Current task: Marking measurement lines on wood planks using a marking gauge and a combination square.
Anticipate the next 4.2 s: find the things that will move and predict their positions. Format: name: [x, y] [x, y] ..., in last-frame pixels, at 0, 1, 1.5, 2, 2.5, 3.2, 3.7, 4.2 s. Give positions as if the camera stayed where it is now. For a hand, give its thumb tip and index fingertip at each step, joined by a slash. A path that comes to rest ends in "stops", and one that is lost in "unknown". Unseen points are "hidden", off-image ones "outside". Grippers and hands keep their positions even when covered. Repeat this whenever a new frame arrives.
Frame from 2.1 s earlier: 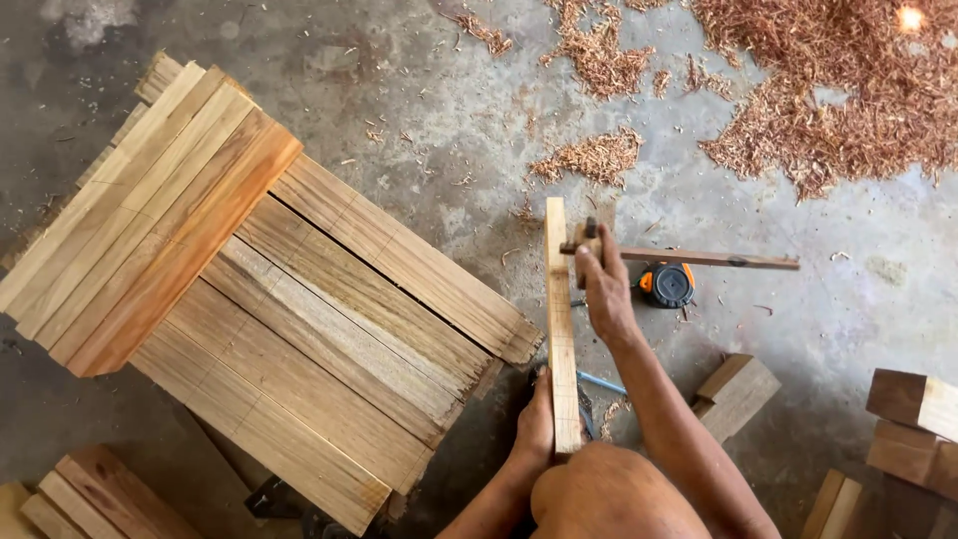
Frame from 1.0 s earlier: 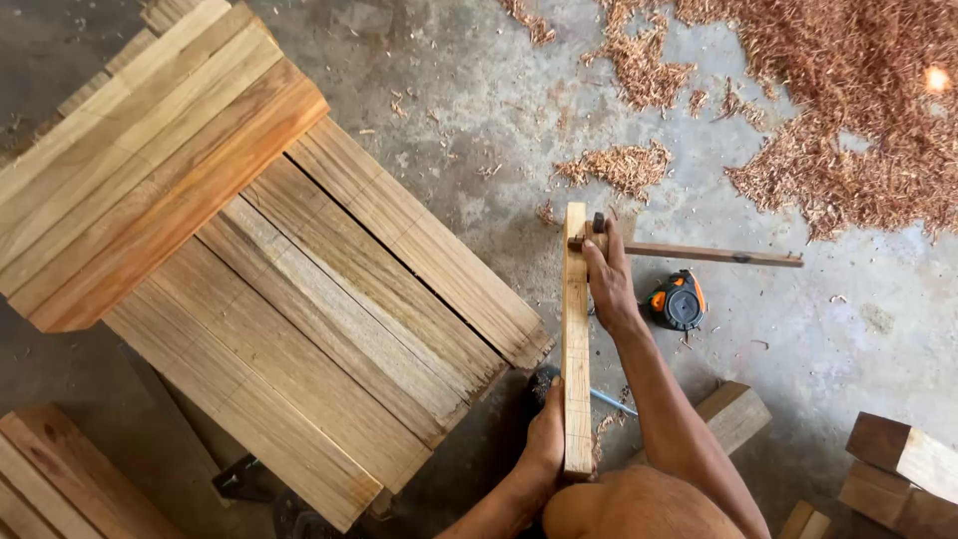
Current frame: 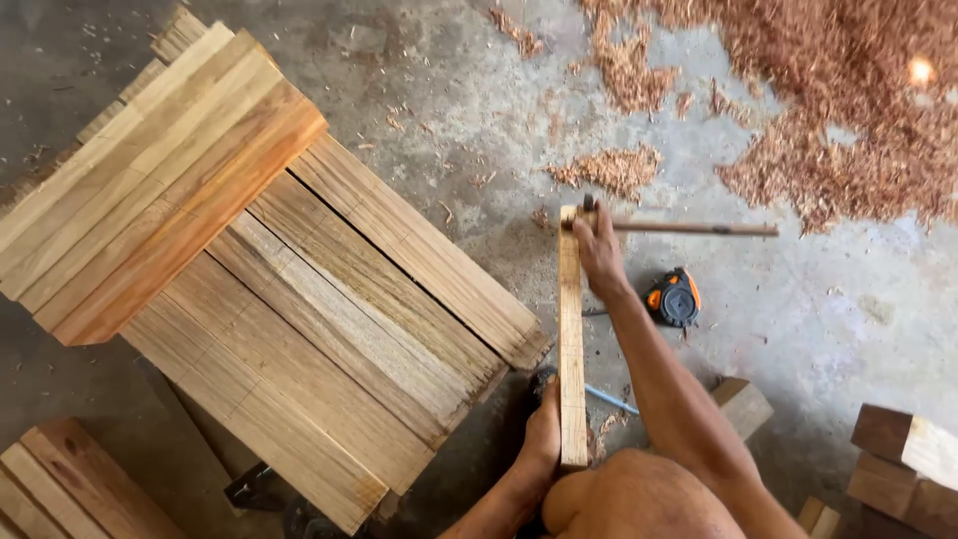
wooden marking gauge: [606, 226] hidden hidden hidden [266, 531] [416, 424] [371, 461] [373, 423]
single pale wood plank: [572, 337] outside outside outside outside outside stops
left hand: [548, 377]/[585, 405] [388, 326]/[410, 283] outside [206, 529]/outside [211, 521]/[158, 522] [191, 337]/[128, 292] [154, 349]/[75, 319] [168, 338]/[89, 310]

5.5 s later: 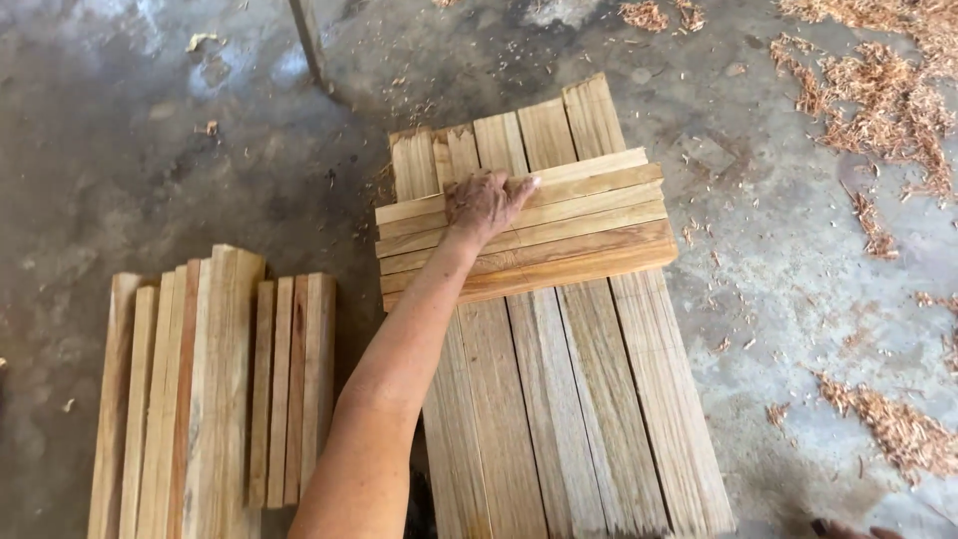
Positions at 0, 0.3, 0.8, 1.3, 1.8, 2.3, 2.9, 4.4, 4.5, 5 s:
single pale wood plank: [319, 382] [319, 382] [319, 382] [319, 382] [319, 382] [319, 382] [319, 382] [305, 366] [289, 368] [575, 426]
bundle of orange and pale planks: [524, 252] [513, 279] [519, 280] [521, 287] [533, 348] [552, 349] stops
pair of pale planks: [513, 193] [508, 224] [527, 212] stops
left hand: [537, 182]/[506, 199] [529, 214]/[501, 221] [394, 279]/[372, 273] [398, 281]/[390, 274] [400, 362]/[391, 350] [493, 383]/[448, 293] [518, 411]/[518, 313] [326, 408]/[319, 421] [307, 417]/[301, 422] [458, 445]/[456, 425]
right hand: [877, 536]/[855, 504] [792, 398]/[815, 370] [664, 263]/[682, 248] [655, 261]/[648, 240] [710, 306]/[691, 296] [617, 388]/[622, 290] [649, 383]/[607, 299] [602, 375]/[577, 315] [620, 364]/[604, 303] [745, 351]/[719, 342]

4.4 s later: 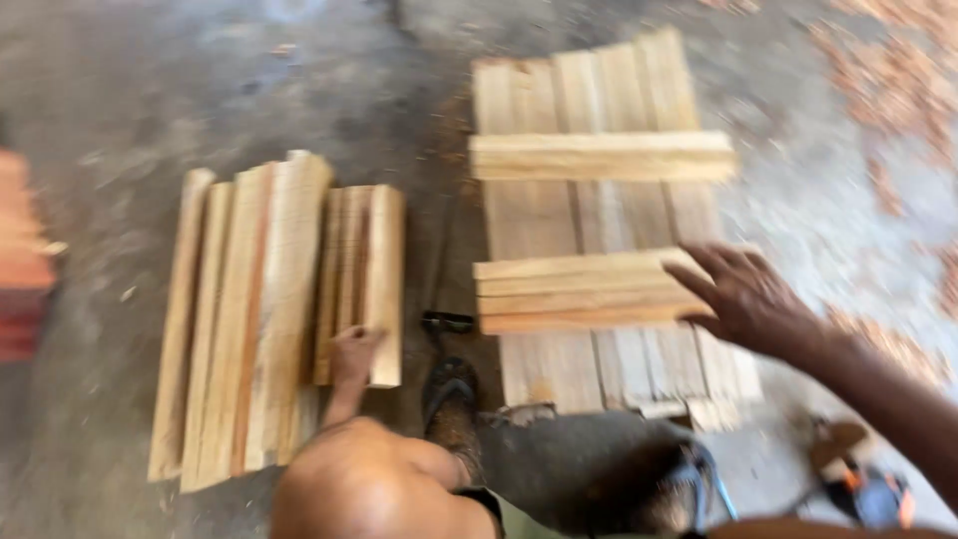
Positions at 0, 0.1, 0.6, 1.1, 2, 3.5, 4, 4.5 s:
single pale wood plank: [385, 284] [378, 280] [675, 346] [658, 344] [659, 346] [656, 336] [730, 355] [817, 343]
left hand: [385, 332]/[376, 344] [375, 335]/[367, 340] [546, 364]/[546, 346] [541, 377]/[543, 333] [505, 338]/[512, 332] [498, 331]/[498, 317] [590, 338]/[583, 254] [693, 383]/[709, 307]
right hand: [682, 318]/[665, 260] [707, 307]/[701, 248] [828, 306]/[792, 300] [788, 356]/[787, 324] [781, 370]/[792, 345] [764, 348]/[787, 320] [880, 382]/[898, 360] outside

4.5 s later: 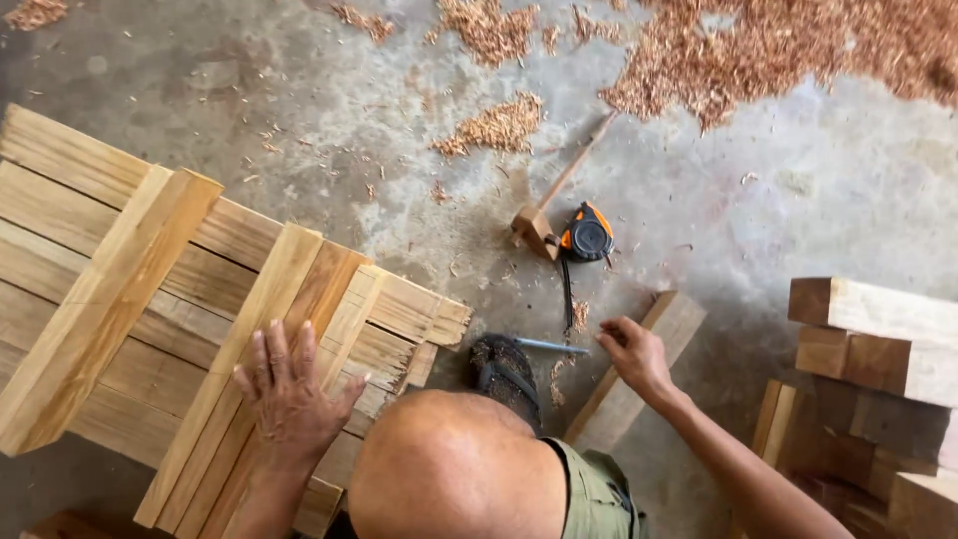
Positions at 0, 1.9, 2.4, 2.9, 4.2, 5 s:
combination square: hidden hidden hidden hidden [297, 239] [329, 273]
blue pen: [552, 346] hidden hidden hidden [428, 263] [427, 305]
right hand: [602, 331]/[607, 320] [225, 468]/[174, 463] [320, 346]/[327, 344] [314, 453]/[292, 442] [397, 296]/[389, 287] [401, 330]/[402, 330]

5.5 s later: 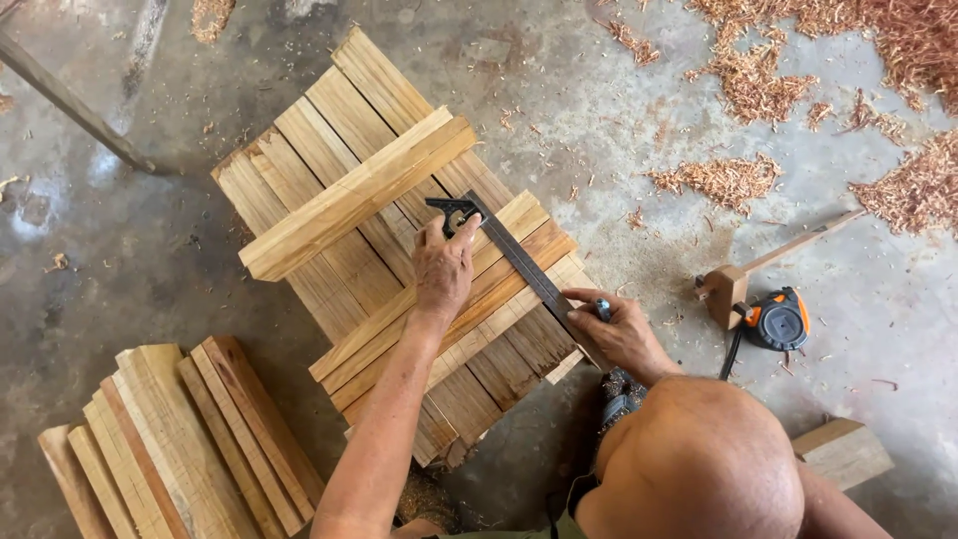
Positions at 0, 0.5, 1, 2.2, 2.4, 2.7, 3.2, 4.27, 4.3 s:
blue pen: [603, 308] [603, 311] [605, 294] [632, 286] [626, 268] [546, 219] [540, 220] [599, 289] [599, 291]
left hand: [470, 239]/[478, 219] [468, 239]/[475, 219] [478, 224]/[483, 206] [515, 241]/[471, 209] [511, 239]/[466, 208] [514, 237]/[466, 206] [517, 235]/[471, 205] [466, 226]/[466, 216] [463, 228]/[464, 217]
right hand: [572, 315]/[564, 297] [572, 316]/[564, 298] [577, 301]/[567, 279] [608, 278]/[593, 273] [637, 239]/[607, 253] [532, 223]/[526, 208] [526, 223]/[516, 216] [584, 297]/[579, 286] [582, 301]/[576, 288]

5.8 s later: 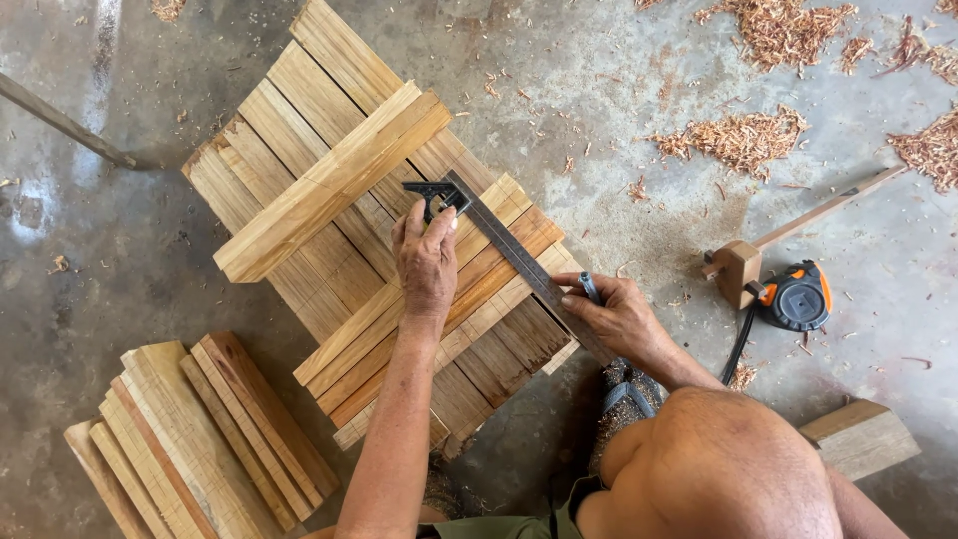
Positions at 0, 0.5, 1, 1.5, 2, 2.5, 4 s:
blue pen: [588, 286] [590, 285] [586, 284] [575, 192] [509, 208] [564, 259] [586, 284]
left hand: [452, 225]/[454, 211] [452, 226]/[454, 211] [513, 252]/[451, 212] [512, 252]/[451, 214] [519, 253]/[454, 212] [518, 251]/[456, 214] [444, 226]/[445, 215]
right hand: [566, 301]/[555, 281] [567, 301]/[556, 282] [563, 299]/[551, 281] [548, 195]/[541, 201] [497, 216]/[485, 203] [547, 268]/[533, 257] [558, 301]/[550, 282]

